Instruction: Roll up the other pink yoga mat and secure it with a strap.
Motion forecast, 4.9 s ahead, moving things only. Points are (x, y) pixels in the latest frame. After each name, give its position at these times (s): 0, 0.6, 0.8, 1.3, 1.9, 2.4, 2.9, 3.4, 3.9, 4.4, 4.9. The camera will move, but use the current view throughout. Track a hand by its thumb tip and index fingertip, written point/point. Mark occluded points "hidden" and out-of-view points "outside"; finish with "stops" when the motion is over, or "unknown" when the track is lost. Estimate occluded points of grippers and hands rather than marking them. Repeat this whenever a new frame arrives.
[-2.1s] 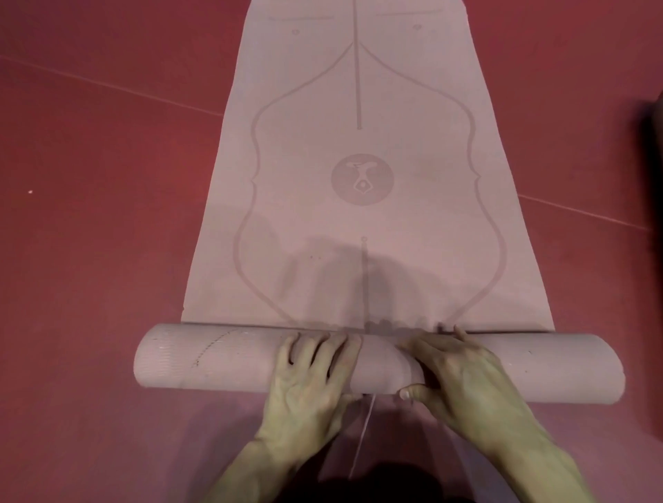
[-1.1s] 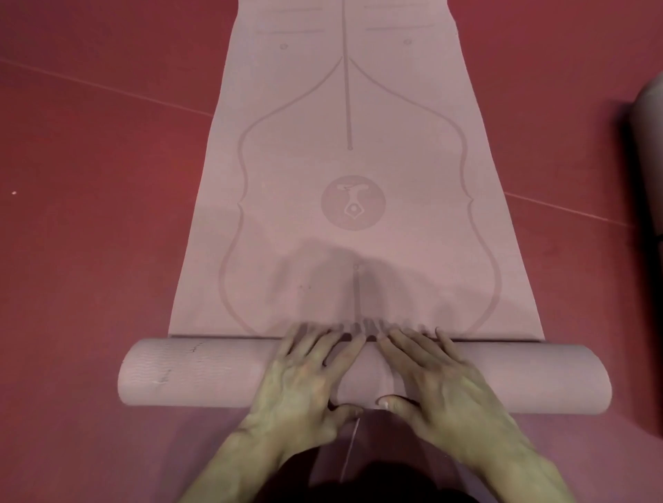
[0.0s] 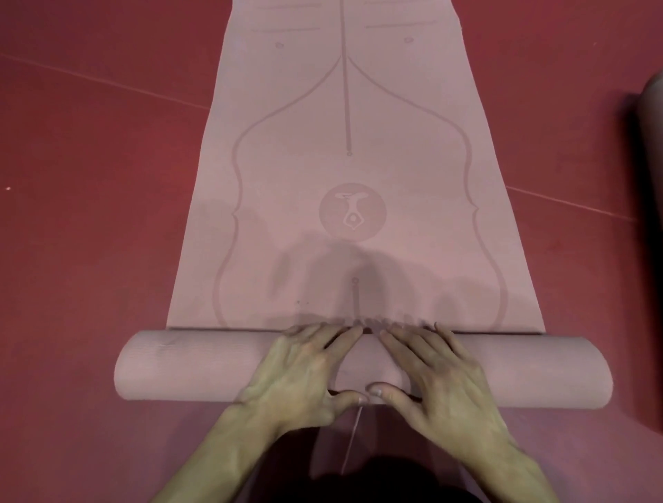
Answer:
pink yoga mat with alignment lines: (365, 363) (362, 351) (361, 346) (363, 337) (363, 319) (361, 308) (360, 300) (358, 291) (357, 281) (355, 275) (357, 274)
left hand: (370, 395)/(356, 326) (364, 377)/(340, 319) (365, 370)/(343, 311) (357, 353)/(341, 308) (358, 325)/(338, 291) (356, 313)/(339, 283) (365, 311)/(339, 274) (363, 292)/(337, 265) (351, 288)/(326, 255) (358, 309)/(329, 251) (353, 291)/(330, 246)
right hand: (372, 382)/(386, 335) (381, 360)/(398, 323) (381, 350)/(396, 315) (381, 346)/(398, 308) (383, 315)/(395, 293) (383, 303)/(392, 285) (382, 279)/(380, 273) (380, 283)/(388, 267) (378, 279)/(390, 255) (369, 281)/(383, 248) (371, 293)/(389, 249)

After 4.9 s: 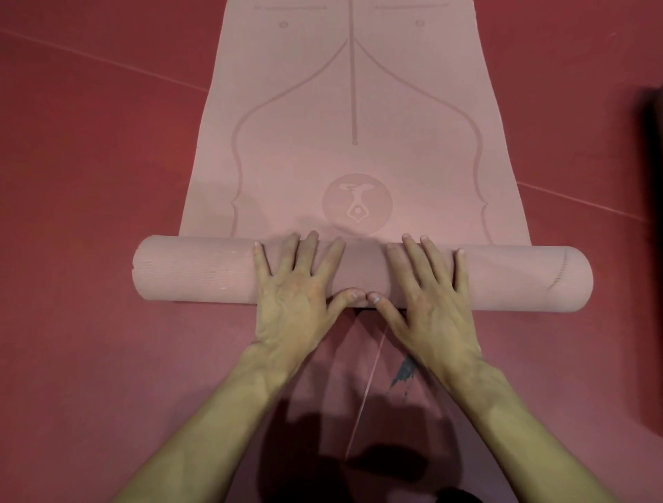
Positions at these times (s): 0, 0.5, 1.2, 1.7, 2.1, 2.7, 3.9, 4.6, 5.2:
pink yoga mat with alignment lines: (363, 270) (363, 269) (366, 306) (367, 302) (371, 290) (368, 278) (365, 255) (362, 245) (363, 247)
left hand: (359, 288)/(334, 240) (328, 317)/(329, 241) (368, 348)/(342, 269) (366, 341)/(338, 273) (353, 275)/(328, 258) (356, 289)/(337, 253) (354, 244)/(326, 229) (350, 265)/(337, 219) (335, 291)/(333, 221)
right hand: (377, 290)/(396, 245) (384, 311)/(396, 242) (378, 341)/(399, 276) (379, 331)/(389, 277) (384, 301)/(393, 258) (379, 287)/(396, 252) (383, 234)/(386, 228) (379, 234)/(388, 217) (370, 286)/(386, 216)

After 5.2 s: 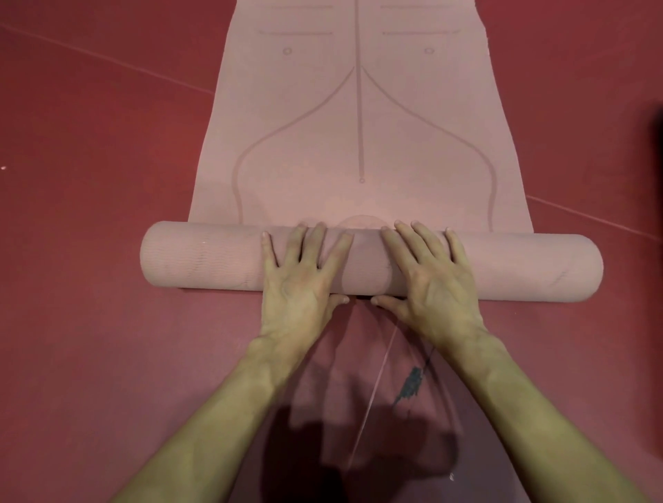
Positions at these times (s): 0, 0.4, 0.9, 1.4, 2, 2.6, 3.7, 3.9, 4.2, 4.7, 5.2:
pink yoga mat with alignment lines: (369, 259) (370, 273) (374, 344) (375, 337) (374, 319) (367, 309) (371, 274) (370, 270) (369, 264) (366, 250) (363, 240)
left hand: (339, 303)/(339, 232) (337, 313)/(336, 250) (364, 372)/(343, 313) (360, 351)/(337, 300) (358, 332)/(344, 286) (366, 333)/(350, 283) (349, 284)/(342, 249) (350, 278)/(340, 245) (349, 274)/(337, 240) (350, 255)/(330, 219) (344, 255)/(331, 219)
right hand: (375, 300)/(393, 229) (374, 311)/(386, 249) (376, 386)/(397, 310) (393, 345)/(403, 306) (388, 330)/(407, 288) (387, 305)/(404, 275) (386, 287)/(411, 253) (385, 281)/(405, 253) (385, 272)/(405, 244) (378, 260)/(397, 229) (377, 235)/(394, 212)

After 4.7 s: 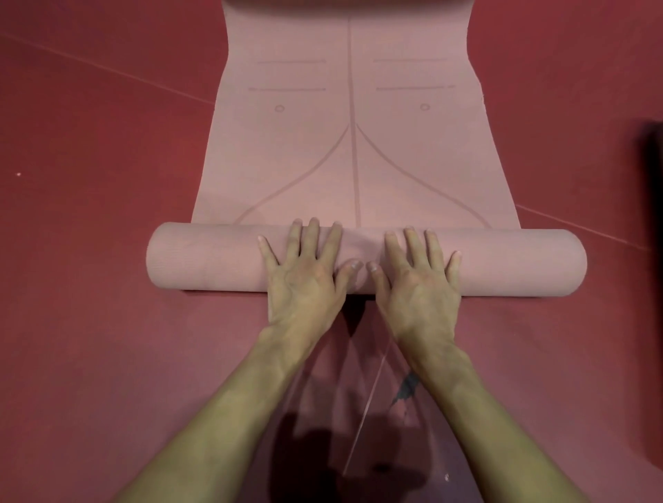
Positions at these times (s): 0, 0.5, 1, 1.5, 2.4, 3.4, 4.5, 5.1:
pink yoga mat with alignment lines: (366, 255) (362, 246) (364, 239) (367, 235) (364, 237) (369, 310) (375, 377) (374, 346)
left hand: (350, 259)/(332, 225) (345, 259)/(333, 225) (346, 242)/(334, 209) (362, 243)/(351, 210) (355, 275)/(352, 205) (336, 361)/(354, 280) (375, 414)/(360, 350) (362, 353)/(346, 314)
right hand: (377, 265)/(395, 236) (376, 241)/(392, 219) (380, 249)/(402, 217) (382, 242)/(400, 212) (373, 272)/(390, 209) (393, 356)/(392, 283) (380, 408)/(394, 341) (395, 353)/(419, 319)

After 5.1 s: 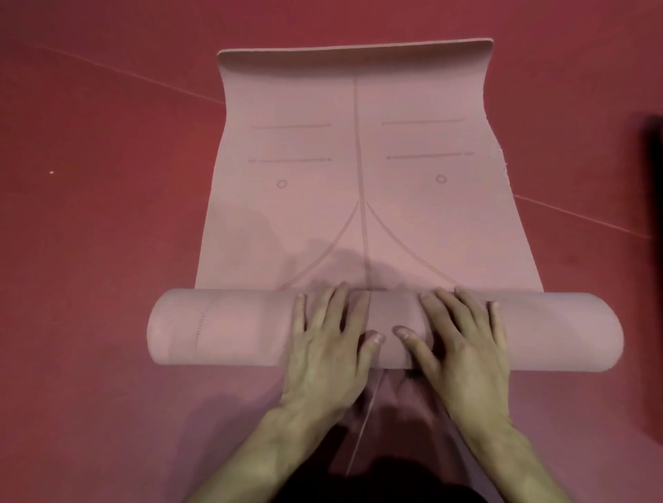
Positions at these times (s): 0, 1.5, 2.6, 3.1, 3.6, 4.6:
pink yoga mat with alignment lines: (385, 324) (382, 270) (373, 242) (373, 231) (371, 215) (375, 199)
left hand: (374, 329)/(358, 295) (378, 268)/(355, 243) (355, 246)/(343, 216) (357, 225)/(339, 202) (359, 215)/(348, 187) (359, 189)/(352, 177)
right hand: (405, 330)/(427, 300) (403, 258)/(405, 243) (385, 231)/(394, 212) (386, 216)/(393, 203) (378, 218)/(394, 196) (382, 202)/(393, 178)

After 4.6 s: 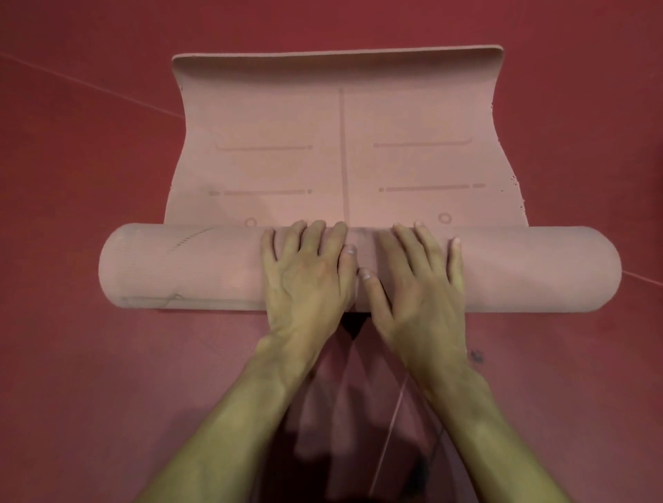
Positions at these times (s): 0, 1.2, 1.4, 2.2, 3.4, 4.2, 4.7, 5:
pink yoga mat with alignment lines: (363, 260) (361, 427) (361, 419) (362, 364) (364, 271) (374, 231) (376, 206) (376, 205)
left hand: (341, 248)/(334, 226) (366, 477)/(345, 357) (352, 387)/(331, 358) (348, 370)/(339, 321) (355, 269)/(339, 229) (360, 217)/(352, 194) (379, 197)/(358, 168) (374, 197)/(358, 172)
right hand: (371, 270)/(386, 233) (372, 496)/(358, 358) (375, 478)/(378, 361) (384, 368)/(407, 324) (384, 281)/(398, 247) (392, 219)/(406, 195) (397, 190)/(403, 169) (395, 199)/(398, 176)

